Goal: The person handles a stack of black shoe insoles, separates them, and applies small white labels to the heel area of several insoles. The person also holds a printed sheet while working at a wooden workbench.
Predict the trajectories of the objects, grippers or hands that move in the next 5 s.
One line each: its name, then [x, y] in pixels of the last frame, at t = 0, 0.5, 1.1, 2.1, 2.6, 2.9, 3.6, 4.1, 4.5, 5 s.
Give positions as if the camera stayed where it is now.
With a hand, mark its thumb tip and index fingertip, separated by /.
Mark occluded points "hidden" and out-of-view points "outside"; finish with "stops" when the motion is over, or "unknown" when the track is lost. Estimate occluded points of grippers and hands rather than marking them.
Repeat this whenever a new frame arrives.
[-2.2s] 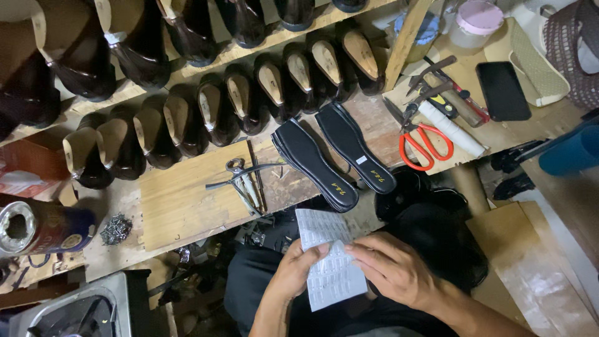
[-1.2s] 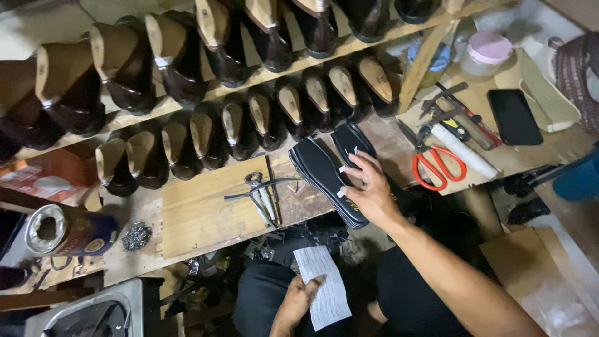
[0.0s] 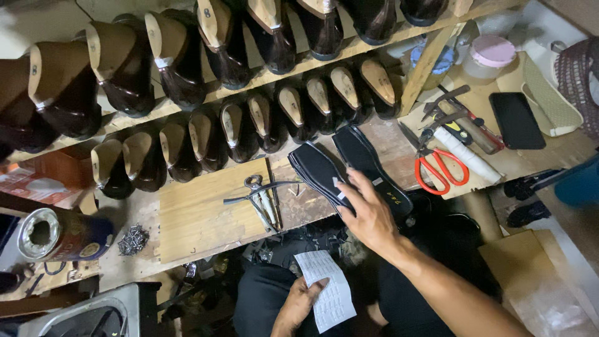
black insole with gold logo: [325, 177] [365, 159] [365, 159] hidden hidden hidden hidden hidden hidden hidden
black insole with gold logo: hidden [330, 182] [330, 182] [360, 163] [370, 165] [370, 165] [370, 165] hidden hidden hidden
black insole with gold logo: hidden hidden hidden [330, 183] [330, 183] [330, 183] [325, 177] [368, 163] [374, 168] [374, 168]
right hand: [340, 208]/[340, 182] [364, 192]/[367, 166] [347, 191]/[349, 168] [366, 196]/[373, 171] [352, 194]/[353, 173] [346, 193]/[345, 171] [341, 206]/[342, 184] [377, 188]/[382, 166] [350, 203]/[347, 194] [345, 200]/[344, 194]

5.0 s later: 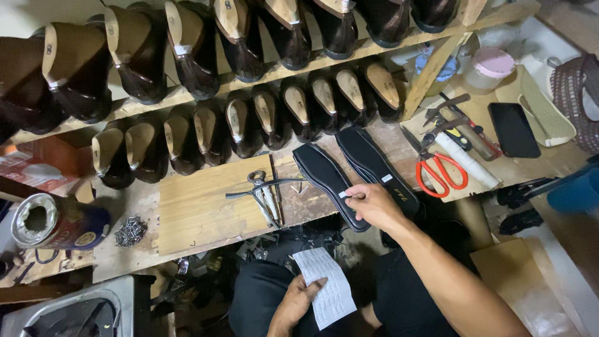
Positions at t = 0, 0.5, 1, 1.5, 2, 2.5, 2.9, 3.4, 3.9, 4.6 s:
white label sheet: [326, 287] [325, 287] [325, 288] [338, 283] [339, 280] [339, 285] [332, 283] [325, 287] [321, 293] [323, 296]
black insole with gold logo: [329, 182] [329, 182] [330, 178] [379, 171] stops
left hand: [328, 277]/[333, 272] [327, 277]/[332, 274] [328, 278]/[333, 273] [330, 285]/[335, 276] [332, 273]/[338, 261] [335, 276]/[340, 265] [327, 274]/[333, 260] [319, 274]/[324, 262] [320, 275]/[325, 268] [323, 277]/[329, 270]
right hand: [345, 200]/[345, 195] [350, 186]/[350, 178] [348, 206]/[351, 194] [369, 248]/[369, 229] [365, 274]/[361, 254] [363, 276]/[361, 267] [360, 274]/[360, 269] [351, 201]/[352, 182] [347, 194]/[349, 175] [343, 202]/[346, 183]

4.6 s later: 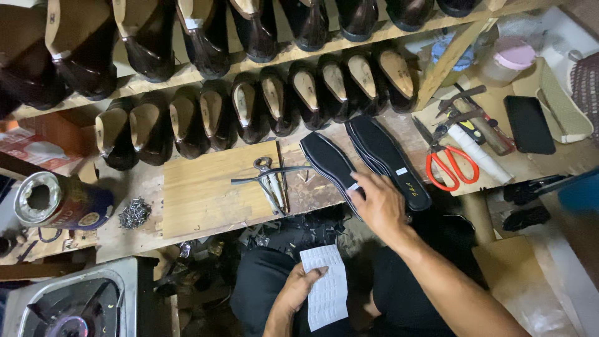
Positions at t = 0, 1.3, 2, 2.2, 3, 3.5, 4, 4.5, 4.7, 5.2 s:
black insole with gold logo: [335, 170] [387, 159] [387, 159] [387, 159] [387, 159] [387, 159] hidden hidden hidden hidden
black insole with gold logo: hidden [335, 172] [334, 170] [341, 178] [341, 178] [336, 172] [390, 157] stops
right hand: [351, 193]/[355, 174] [356, 191]/[350, 183] [354, 196]/[356, 189] [344, 238]/[342, 228] [357, 272]/[358, 268] [352, 206]/[352, 187] [378, 190]/[380, 180] [347, 181]/[348, 182] [346, 177]/[349, 177] [347, 192]/[351, 175]

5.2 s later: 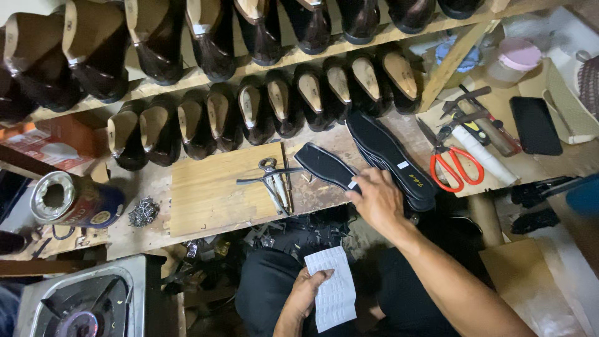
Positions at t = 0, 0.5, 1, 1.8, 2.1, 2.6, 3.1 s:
white label sheet: [332, 288] [335, 292] [336, 292] [340, 284] [340, 281] stops
stack of labelled black insoles: [390, 160] [390, 160] [390, 160] [377, 168] [369, 158] [381, 162] [357, 163]
black insole with gold logo: [332, 171] [347, 195] [329, 184] hidden hidden hidden hidden
left hand: [332, 269]/[337, 260] [335, 273]/[340, 267] [336, 273]/[342, 266] [344, 269]/[350, 256] [342, 271]/[350, 255] [345, 271]/[353, 252] [342, 268]/[349, 248]
right hand: [350, 193]/[354, 175] [369, 191]/[368, 177] [350, 219]/[340, 191] [373, 192]/[394, 138] [367, 187]/[381, 142] [366, 181]/[367, 167] [370, 185]/[380, 152]

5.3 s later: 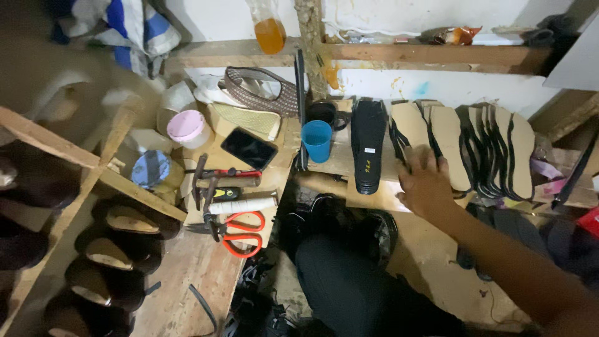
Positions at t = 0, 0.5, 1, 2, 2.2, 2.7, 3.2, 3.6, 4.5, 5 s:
stack of black insoles: [412, 133] [416, 125] [406, 133] [298, 215] [207, 290] [140, 320] [141, 320] [150, 329] [150, 329] outside
black insole with gold logo: hidden hidden hidden hidden hidden hidden hidden [174, 263] [184, 246] [191, 245]
right hand: [400, 196]/[397, 164] [407, 164]/[398, 141] [397, 177]/[387, 154] [350, 208]/[342, 190] [260, 264]/[247, 250] [199, 301]/[185, 281] [195, 301]/[185, 285] [209, 274]/[203, 259] [215, 257]/[209, 245] outside/[177, 316]

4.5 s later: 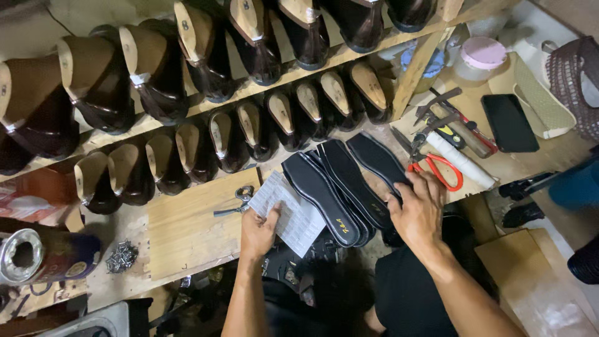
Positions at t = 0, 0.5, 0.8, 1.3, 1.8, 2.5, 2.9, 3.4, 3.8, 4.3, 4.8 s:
white label sheet: [287, 213] [288, 212] [288, 212] [281, 213] [280, 214] [276, 214] [275, 212] stops
stack of black insoles: [325, 198] [318, 189] [317, 189] [304, 195] [302, 193] [310, 199] [310, 199] [310, 199] [310, 199] [310, 199] hidden
left hand: [278, 206]/[280, 202] [277, 205]/[280, 201] [277, 205]/[280, 202] [275, 203]/[278, 201] [274, 204]/[277, 202] [267, 203]/[270, 200] stops
right hand: [389, 196]/[396, 184] [327, 229]/[329, 200] [334, 230]/[329, 197] [323, 215]/[327, 197] [322, 218]/[326, 201] [342, 224]/[346, 207] [356, 209]/[358, 195] [325, 228]/[327, 211] [357, 203]/[362, 188] [335, 217]/[336, 200] [331, 227]/[333, 209]

